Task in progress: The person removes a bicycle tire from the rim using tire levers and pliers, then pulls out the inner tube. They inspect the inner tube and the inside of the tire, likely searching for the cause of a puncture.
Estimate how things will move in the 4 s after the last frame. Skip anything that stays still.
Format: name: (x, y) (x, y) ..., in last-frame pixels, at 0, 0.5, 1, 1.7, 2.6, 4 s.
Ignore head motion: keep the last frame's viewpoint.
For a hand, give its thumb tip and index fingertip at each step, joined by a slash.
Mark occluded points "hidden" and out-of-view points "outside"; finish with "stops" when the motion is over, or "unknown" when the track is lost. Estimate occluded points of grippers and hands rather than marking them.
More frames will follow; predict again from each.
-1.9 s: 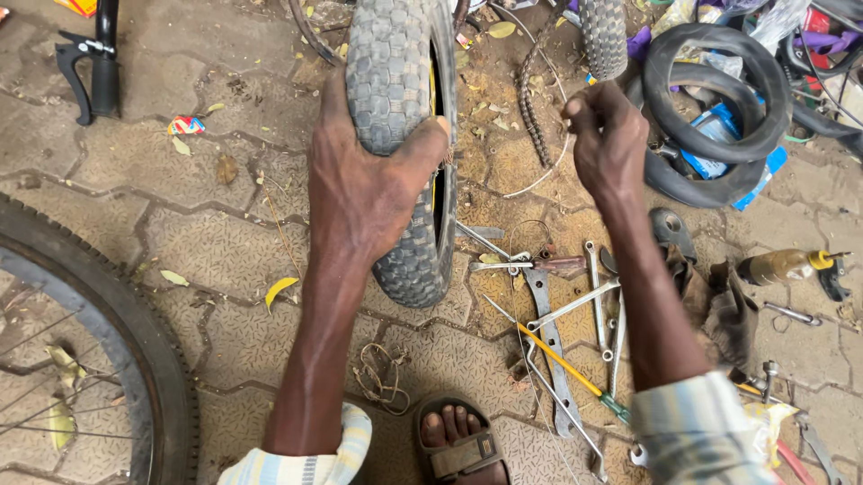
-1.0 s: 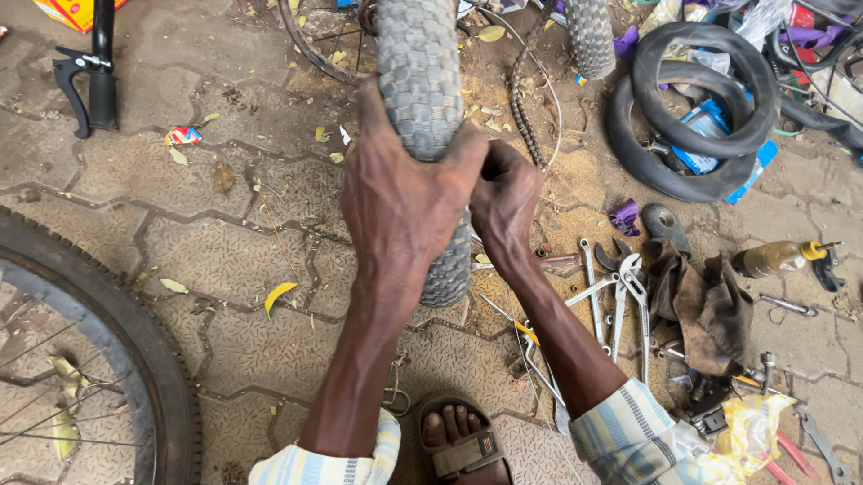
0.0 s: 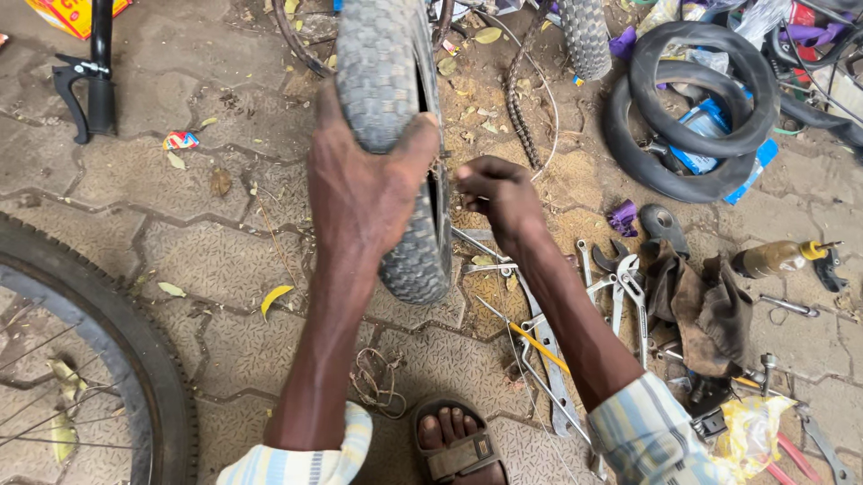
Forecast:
small bicycle wheel with grey knobby tire: (396, 135) (404, 129) (428, 125) (419, 135) (464, 146) (450, 145)
left hand: (420, 126)/(369, 95) (437, 125)/(376, 90) (455, 129)/(404, 96) (448, 141)/(388, 93) (487, 175)/(423, 97) (478, 165)/(423, 90)
right hand: (464, 170)/(464, 175) (457, 167)/(454, 185) (501, 174)/(504, 187) (473, 146)/(468, 144) (523, 124)/(524, 120) (520, 157)/(519, 157)

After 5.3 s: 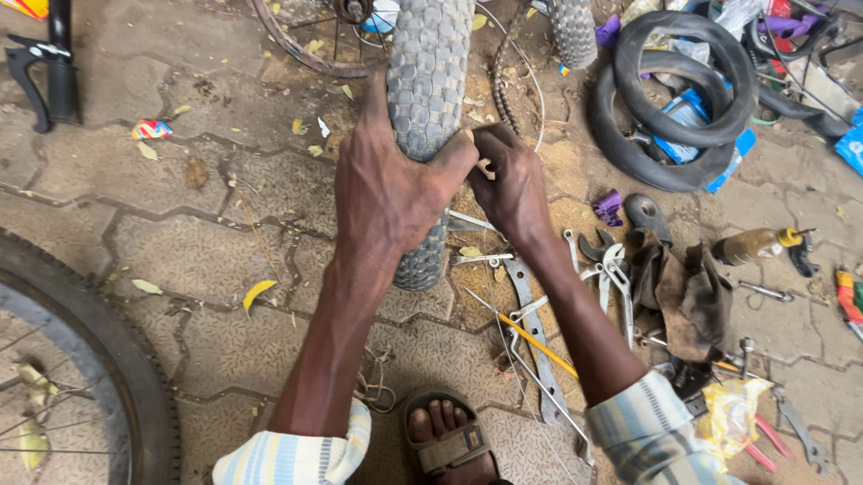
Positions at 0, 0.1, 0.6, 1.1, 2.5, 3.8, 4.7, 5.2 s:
small bicycle wheel with grey knobby tire: (425, 132) (425, 130) (414, 130) (433, 131) (408, 133) (396, 132) (426, 132) (434, 134)
left hand: (461, 140)/(406, 92) (461, 139)/(397, 88) (453, 132)/(394, 86) (475, 139)/(402, 79) (444, 136)/(388, 92) (423, 127)/(376, 83) (448, 143)/(398, 89) (457, 147)/(411, 93)
right hand: (477, 157)/(469, 144) (474, 155)/(466, 147) (542, 147)/(548, 151) (468, 154)/(472, 145) (557, 119)/(562, 118) (586, 170)/(595, 171) (497, 162)/(490, 173) (505, 159)/(505, 127)

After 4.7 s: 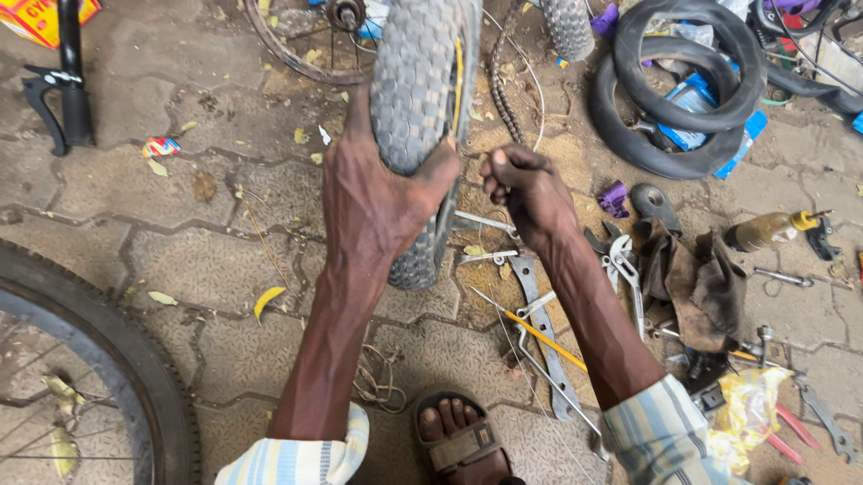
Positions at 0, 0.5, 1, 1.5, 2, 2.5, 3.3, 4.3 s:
small bicycle wheel with grey knobby tire: (419, 135) (427, 136) (411, 135) (411, 134) (396, 134) (403, 132) (403, 134) (390, 137)
left hand: (441, 145)/(390, 94) (450, 148)/(403, 97) (430, 140)/(385, 89) (429, 140)/(378, 89) (407, 138)/(366, 90) (421, 137)/(377, 89) (413, 137)/(373, 91) (404, 129)/(363, 90)
right hand: (495, 159)/(489, 171) (504, 156)/(503, 124) (532, 171)/(522, 173) (463, 179)/(460, 183) (809, 117)/(811, 119) (464, 160)/(465, 162) unknown

